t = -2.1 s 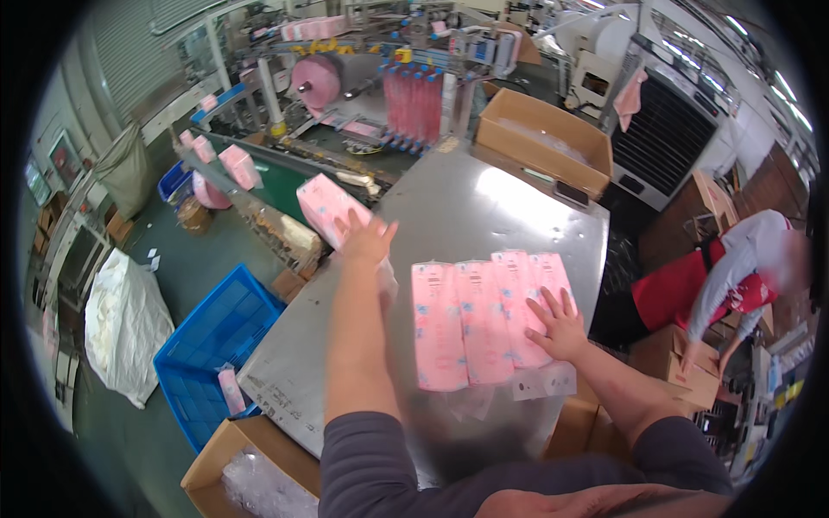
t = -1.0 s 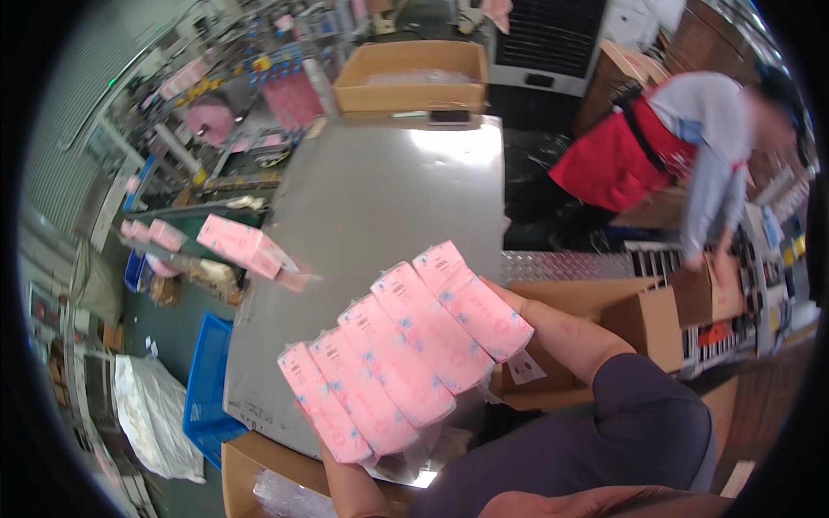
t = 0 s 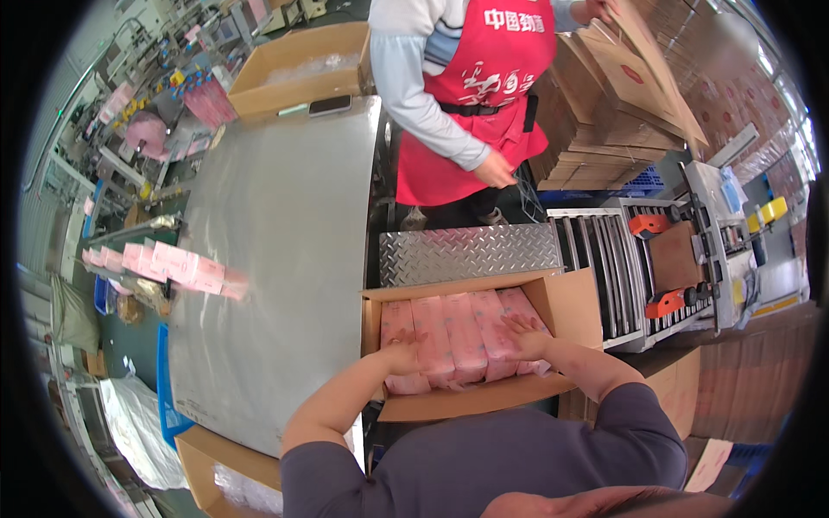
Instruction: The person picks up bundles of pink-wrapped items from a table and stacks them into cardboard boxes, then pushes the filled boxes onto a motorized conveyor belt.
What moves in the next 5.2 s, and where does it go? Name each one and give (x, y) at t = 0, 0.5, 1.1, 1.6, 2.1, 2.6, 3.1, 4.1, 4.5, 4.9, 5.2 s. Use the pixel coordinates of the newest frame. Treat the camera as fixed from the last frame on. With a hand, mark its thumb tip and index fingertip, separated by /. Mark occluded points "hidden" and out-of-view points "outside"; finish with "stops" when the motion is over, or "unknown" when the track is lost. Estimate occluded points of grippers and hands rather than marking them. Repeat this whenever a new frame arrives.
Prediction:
bundle of pink tissue packs: (192, 269) (192, 269) (261, 280) (225, 276) (212, 268) (218, 270) (241, 327) (248, 332) (265, 328) (331, 324) (482, 345)
left hand: (425, 373)/(423, 339) (405, 330)/(400, 302) (293, 256)/(281, 232) (232, 237)/(221, 222) (245, 280)/(235, 255) (203, 263)/(199, 261) (277, 385)/(266, 372) (245, 404)/(233, 382) (217, 359)/(232, 351) (241, 359)/(262, 345) (368, 323)/(381, 322)
right hand: (505, 359)/(498, 326) (491, 354)/(482, 326) (317, 293)/(309, 254) (269, 283)/(268, 247) (264, 273)/(263, 242) (259, 269)/(256, 240) (304, 326)/(294, 294) (326, 271)/(328, 259) (305, 259)/(296, 268) (431, 228)/(408, 236) (569, 279)/(549, 286)

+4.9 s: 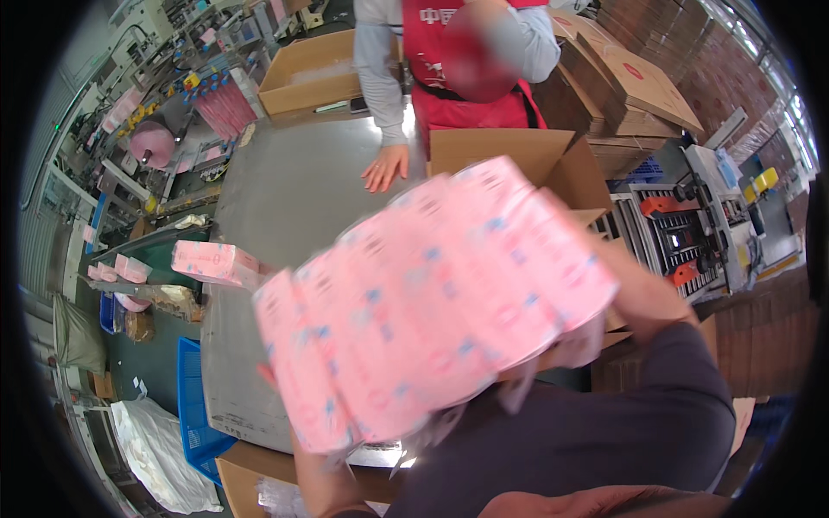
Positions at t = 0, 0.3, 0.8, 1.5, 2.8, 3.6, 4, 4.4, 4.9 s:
bundle of pink tissue packs: (427, 300) (555, 306) (561, 298) (565, 297) hidden hidden hidden hidden hidden
cardboard box with red logo: (604, 291) (604, 291) (604, 291) (684, 253) (646, 271) (715, 225) (717, 243) stops
cardboard box with red logo: hidden (686, 369) (686, 369) (686, 369) (686, 369) (686, 369) (686, 369) (680, 384) (739, 341)
left hand: (313, 357)/(330, 342) (454, 300)/(456, 303) (537, 335)/(527, 295) (473, 315)/(455, 302) (531, 307)/(508, 299) (631, 257)/(615, 249) (527, 335)/(530, 329) (513, 337)/(505, 324) (542, 350)/(551, 291)
right hand: (522, 200)/(494, 211) (621, 240)/(602, 251) (610, 298)/(622, 274) (652, 268)/(661, 268) (606, 288)/(606, 269) (684, 244)/(690, 235) (647, 356)/(665, 355) (630, 384)/(642, 374) (740, 330)/(750, 340)

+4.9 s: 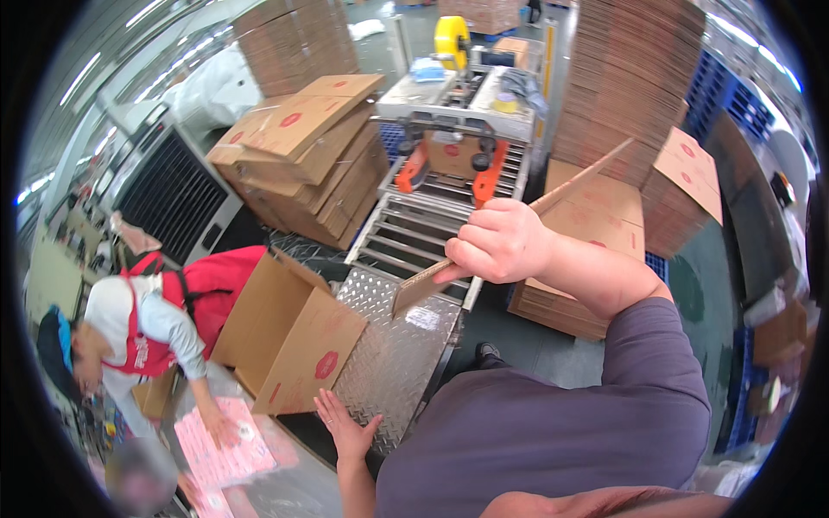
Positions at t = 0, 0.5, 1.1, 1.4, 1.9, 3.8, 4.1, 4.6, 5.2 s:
cardboard box with red logo: (518, 223) (363, 367) (333, 356) (365, 352) (386, 338) (414, 359) (373, 378) (366, 371) (366, 371)
left hand: (379, 419)/(327, 391) (338, 440)/(325, 445) (273, 417)/(272, 433) (389, 395)/(372, 399) (397, 368)/(355, 358) (353, 430)/(367, 429) (348, 470)/(365, 456) outside outside
right hand: (441, 270)/(475, 253) (411, 278)/(381, 257) (392, 294)/(406, 289) (433, 347)/(434, 336) (382, 318)/(356, 314) (439, 257)/(444, 262) (404, 296)/(388, 266) (434, 299)/(416, 291) (431, 278)/(428, 273)

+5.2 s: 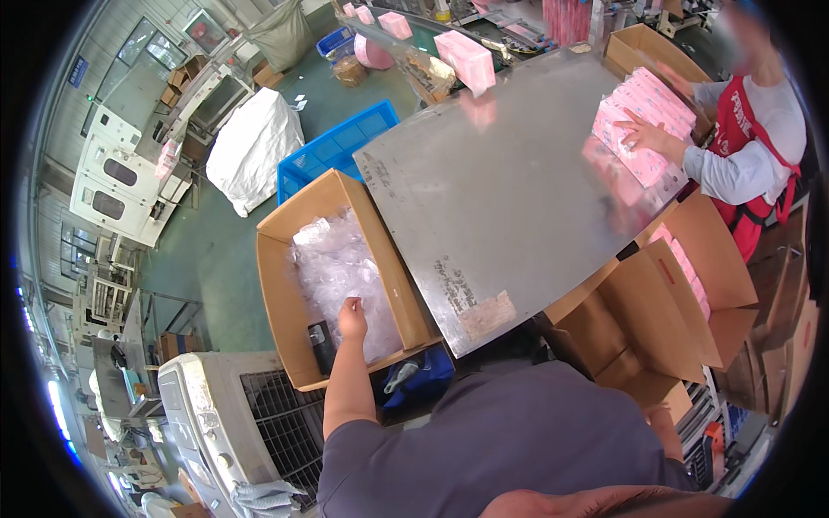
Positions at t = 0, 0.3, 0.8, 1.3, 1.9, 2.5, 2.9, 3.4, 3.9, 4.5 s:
bundle of pink tissue packs: hidden hidden hidden hidden (537, 105) (537, 105) (525, 103) (566, 158) (566, 170) (559, 136)
cardboard box with red logo: (619, 339) (619, 339) (619, 339) (619, 339) (609, 348) (603, 355) (632, 340) (639, 330) stops
small clear plastic piece: (355, 302) (351, 309) (351, 310) (488, 300) hidden hidden hidden hidden hidden hidden
left hand: (359, 301)/(358, 300) (343, 305)/(345, 305) (347, 308)/(348, 307) (479, 295)/(479, 284) (584, 344)/(584, 329) (592, 340)/(595, 334) (574, 159)/(564, 131) (571, 174)/(568, 149) (516, 83)/(495, 66) (556, 200)/(560, 169)
right hand: (643, 424)/(647, 421) (639, 416)/(641, 410) (628, 415)/(639, 405) (621, 410)/(631, 406) (618, 414)/(646, 403) (620, 421)/(637, 409) (616, 342)/(629, 322) (565, 213)/(587, 178) (561, 225)/(587, 193) (582, 184)/(607, 164)

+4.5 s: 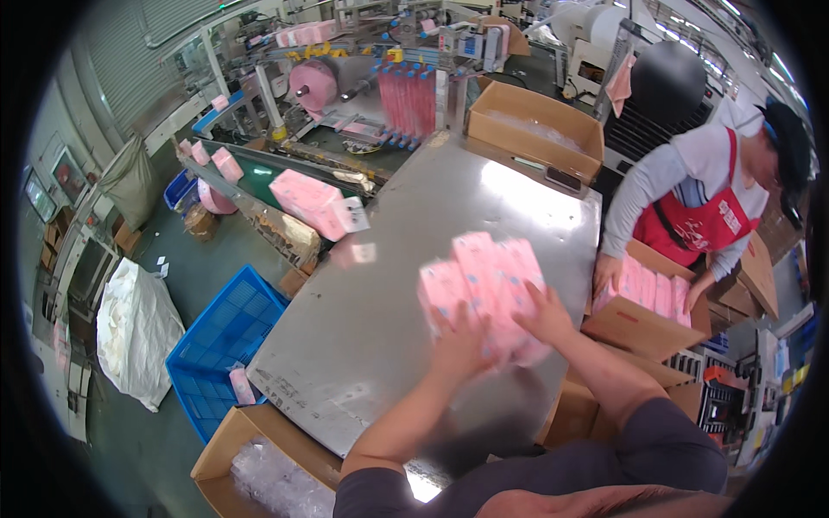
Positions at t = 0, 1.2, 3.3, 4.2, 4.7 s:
bundle of pink tissue packs: (483, 295) (515, 359) (614, 419) (605, 417) (590, 414)
left hand: (496, 352)/(487, 316) (490, 409)/(474, 367) (557, 424)/(573, 398) (562, 450)/(557, 444) (564, 452)/(563, 433)
right hand: (514, 319)/(529, 281) (535, 369)/(526, 338) (633, 420)/(631, 418) (610, 454)/(604, 426) (588, 460)/(579, 446)

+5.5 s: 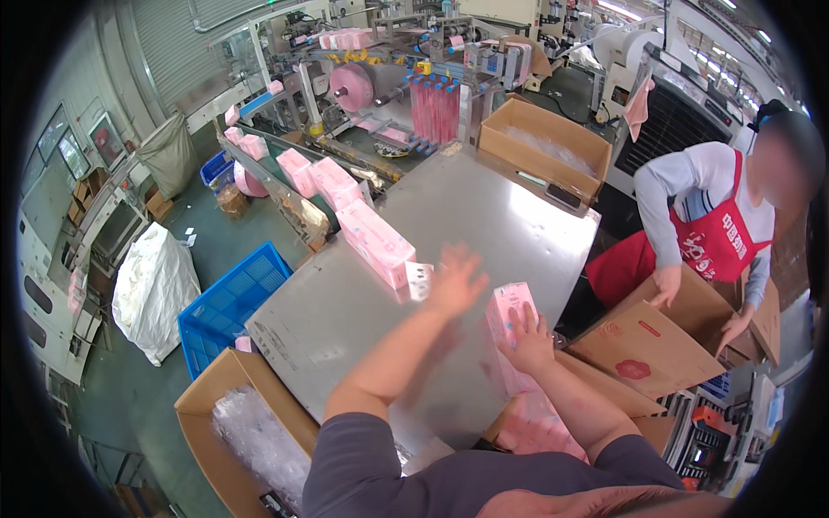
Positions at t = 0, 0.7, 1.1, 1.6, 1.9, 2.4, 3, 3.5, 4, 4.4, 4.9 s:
bundle of pink tissue packs: (516, 332) (462, 295) (453, 271) (435, 325) (438, 332) (432, 336) (519, 363) (592, 434) (595, 438) (606, 443) (606, 443)
cardboard box with red logo: (586, 412) (586, 412) (586, 412) (586, 412) (586, 412) (586, 412) (586, 412) (586, 412) (586, 412) (610, 446) (625, 441)
left hand: (481, 283)/(470, 260) (436, 236)/(426, 223) (407, 232)/(394, 226) (425, 365)/(426, 323) (396, 210)/(379, 196) (351, 361)/(354, 348) (385, 327)/(412, 330) (543, 375)/(529, 382) (537, 461)/(557, 433) (526, 438)/(520, 404) (567, 475)/(585, 439)
right hand: (505, 342)/(516, 309) (476, 319)/(485, 290) (478, 290)/(487, 266) (490, 364)/(496, 333) (488, 351)/(497, 318) (526, 334)/(522, 329) (599, 346)/(577, 344) (639, 434)/(627, 437) (596, 475)/(613, 449) (657, 463)/(673, 456) (614, 452)/(626, 435)

